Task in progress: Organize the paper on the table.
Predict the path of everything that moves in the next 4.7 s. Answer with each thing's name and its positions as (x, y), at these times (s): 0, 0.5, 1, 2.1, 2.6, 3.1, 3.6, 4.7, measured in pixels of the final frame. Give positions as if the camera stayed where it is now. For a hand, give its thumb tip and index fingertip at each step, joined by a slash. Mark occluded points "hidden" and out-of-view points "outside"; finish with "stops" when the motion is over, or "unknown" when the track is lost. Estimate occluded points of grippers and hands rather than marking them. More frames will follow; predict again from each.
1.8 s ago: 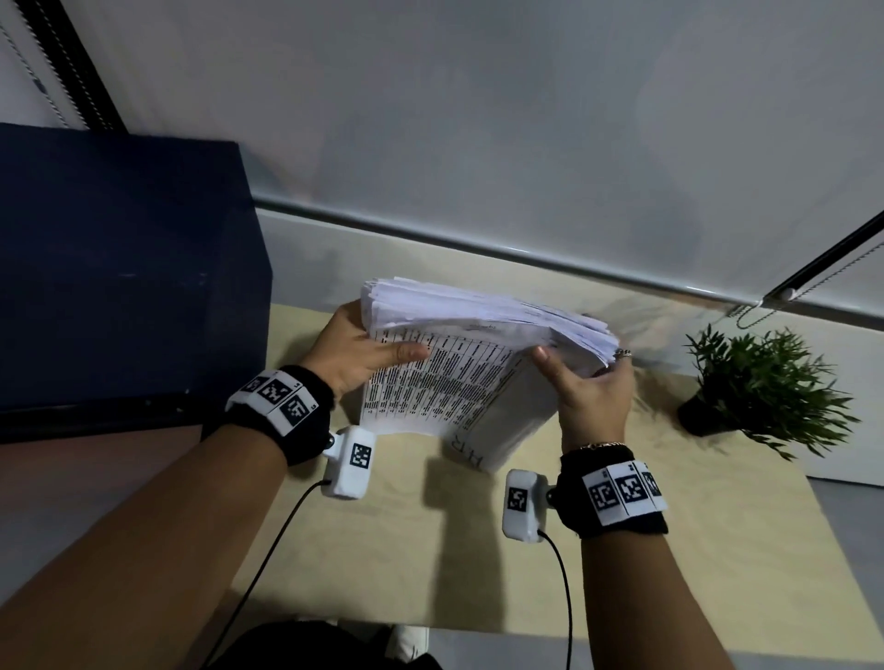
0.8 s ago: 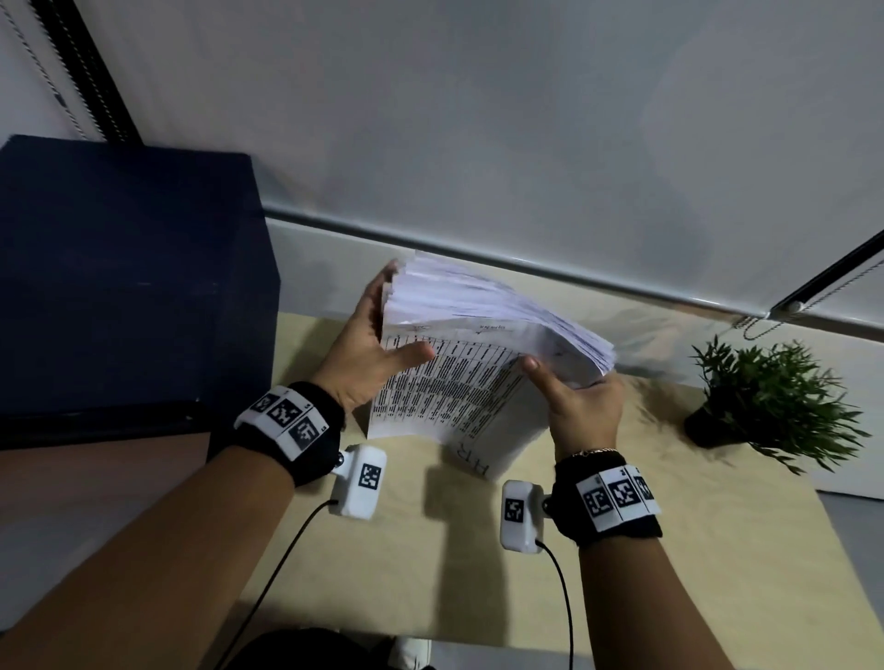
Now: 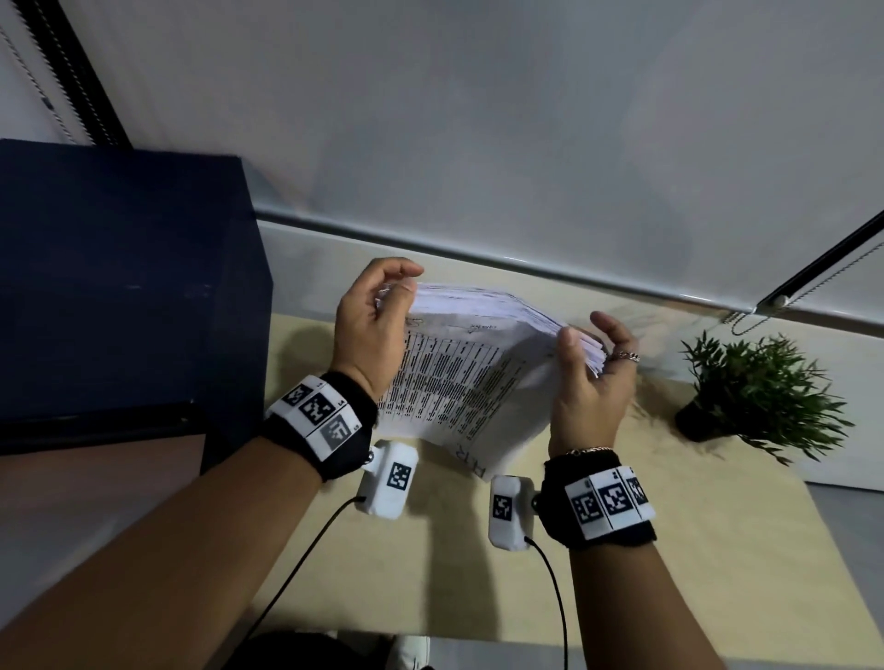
stack of printed papers marked H.R.: (472, 373) (482, 357) (479, 336) (480, 352) (473, 373) (472, 366) (475, 371) (482, 387)
left hand: (404, 281)/(417, 273) (482, 323)/(485, 243) (397, 312)/(395, 300) (417, 311)/(408, 299) (411, 288)/(398, 269) (421, 290)/(405, 258) (437, 304)/(418, 271) (436, 339)/(426, 313)
right hand: (564, 333)/(590, 321) (520, 328)/(523, 314) (520, 367)/(569, 410) (535, 373)/(552, 347) (552, 338)/(596, 312) (576, 321)/(574, 324) (589, 325)/(601, 316) (555, 360)/(589, 339)

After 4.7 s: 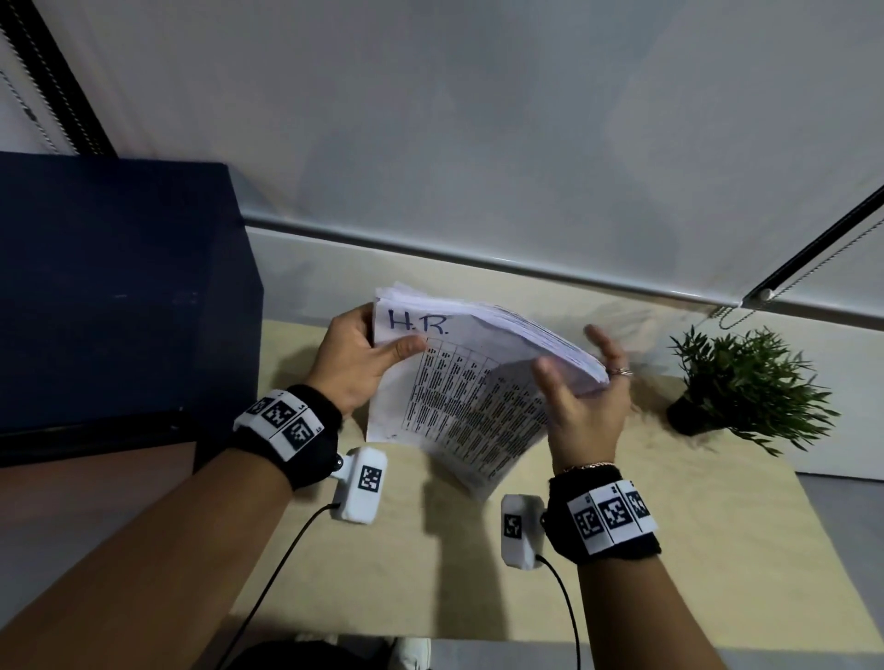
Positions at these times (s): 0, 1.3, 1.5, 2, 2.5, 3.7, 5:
stack of printed papers marked H.R.: (472, 387) (472, 381) (467, 382) (469, 382) (466, 350) (448, 401) (447, 402)
left hand: (425, 340)/(415, 315) (425, 336)/(421, 312) (423, 343)/(417, 313) (424, 339)/(422, 315) (441, 299)/(446, 292) (381, 367)/(372, 345) (385, 371)/(380, 335)
right hand: (544, 357)/(576, 336) (524, 367)/(540, 352) (524, 373)/(550, 351) (517, 366)/(533, 348) (512, 327)/(555, 290) (531, 393)/(542, 372) (532, 406)/(544, 394)

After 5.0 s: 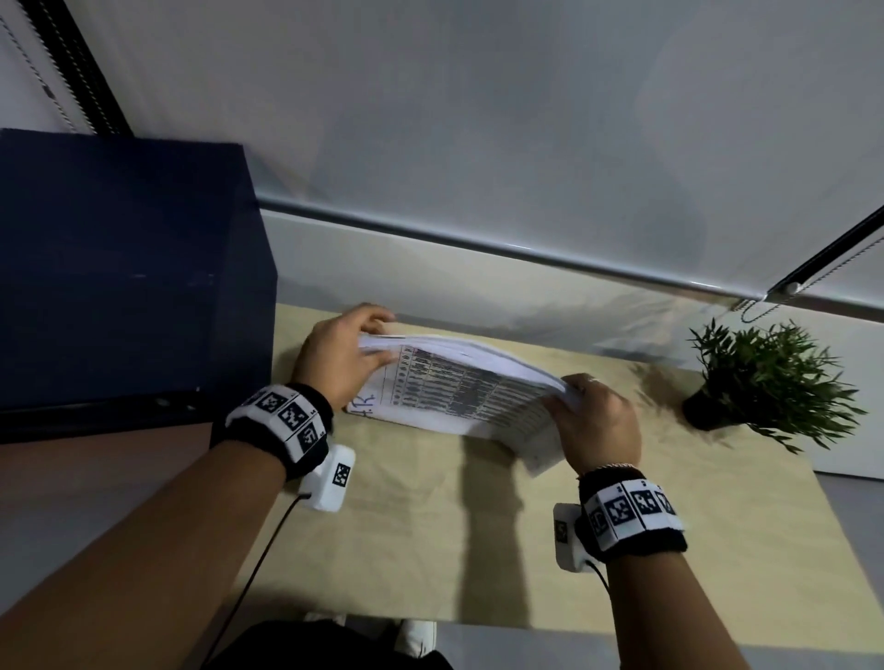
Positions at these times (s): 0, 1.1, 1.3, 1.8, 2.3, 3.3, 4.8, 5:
left hand: (399, 357)/(394, 321) (368, 329)/(378, 334) (370, 329)/(378, 330) (384, 329)/(385, 331) (387, 322)/(386, 328) (417, 341)/(417, 320) (401, 364)/(399, 349) (410, 335)/(409, 308)
right hand: (547, 396)/(559, 384) (572, 384)/(572, 384) (575, 383)/(573, 385) (581, 382)/(579, 384) (581, 378)/(582, 383) (549, 388)/(558, 366) (521, 396)/(532, 354) (498, 364)/(495, 342)

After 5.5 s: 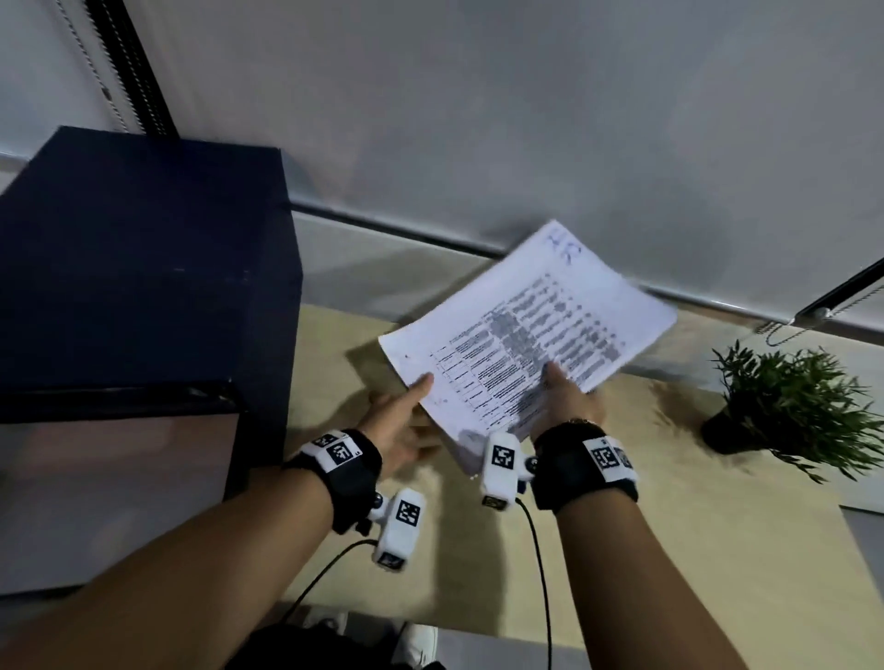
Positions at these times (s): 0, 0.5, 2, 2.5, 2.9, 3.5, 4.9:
stack of printed papers marked H.R.: (522, 337) (456, 459) (486, 393) (488, 393) (484, 402) (483, 402) (494, 403)
left hand: (440, 376)/(441, 396) (385, 454)/(375, 437) (404, 330)/(413, 333) (436, 362)/(435, 335) (421, 364)/(423, 339) (440, 365)/(454, 341) (409, 361)/(401, 347)
right hand: (542, 367)/(554, 373) (548, 464)/(579, 470) (593, 401)/(596, 401) (561, 410)/(584, 387) (573, 416)/(578, 394) (574, 413)/(567, 398) (594, 412)/(604, 399)

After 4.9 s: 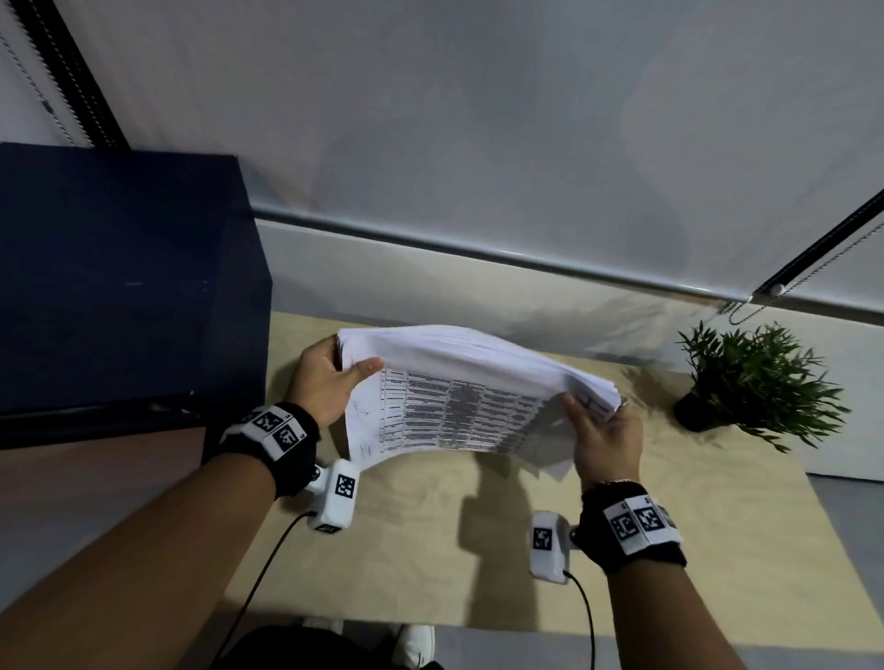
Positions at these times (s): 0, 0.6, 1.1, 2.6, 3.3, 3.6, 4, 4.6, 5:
stack of printed papers marked H.R.: (467, 398) (463, 358) (482, 356) (481, 378) (481, 381) (481, 375) (484, 377) (493, 358) (430, 378)
left hand: (380, 362)/(371, 348) (425, 322)/(422, 308) (416, 349)/(407, 324) (422, 288)/(419, 263) (420, 281)/(435, 279) (421, 272)/(426, 260) (442, 316)/(431, 294) (432, 332)/(424, 305) (380, 354)/(370, 351)
right hand: (565, 399)/(574, 386) (542, 344)/(613, 321) (519, 386)/(535, 365) (558, 348)/(569, 340) (584, 349)/(592, 347) (582, 345)/(601, 326) (532, 378)/(549, 367) (534, 355)/(545, 371) (510, 422)/(526, 413)

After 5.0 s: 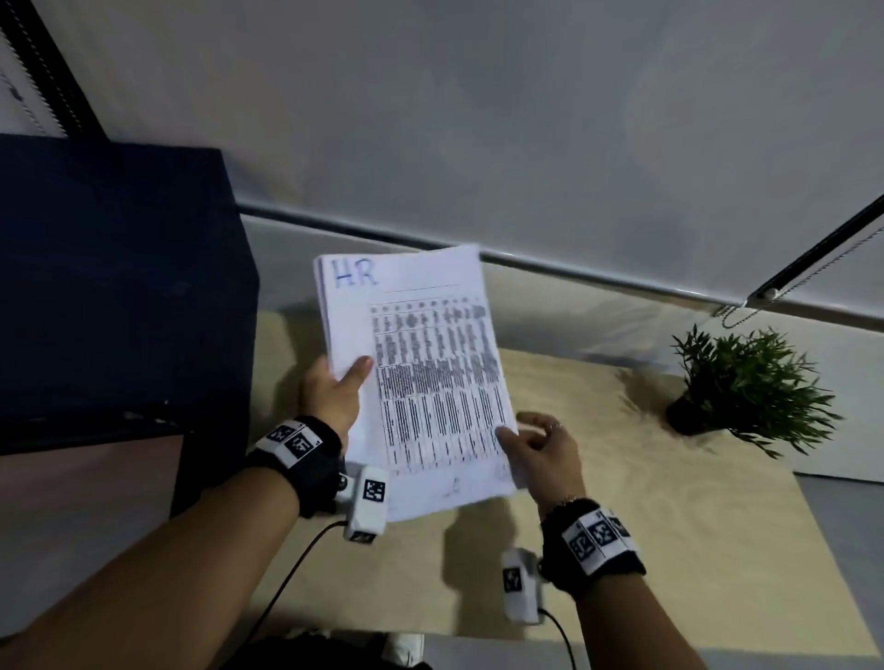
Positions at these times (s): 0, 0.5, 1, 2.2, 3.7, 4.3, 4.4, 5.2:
stack of printed papers marked H.R.: (420, 381) (418, 427) (447, 443) (458, 401) (428, 471) (466, 396) (475, 375) (464, 392)
left hand: (369, 357)/(359, 353) (345, 420)/(342, 431) (368, 402)/(346, 411) (355, 333)/(363, 334) (357, 427)/(331, 430) (361, 388)/(357, 369) (366, 383)/(359, 361) (369, 358)/(351, 342)
right hand: (501, 428)/(518, 417) (481, 473)/(489, 477) (512, 471)/(520, 460) (563, 419)/(562, 405) (518, 479)/(534, 462) (552, 441)/(554, 434) (561, 438)/(565, 422) (529, 442)/(547, 423)

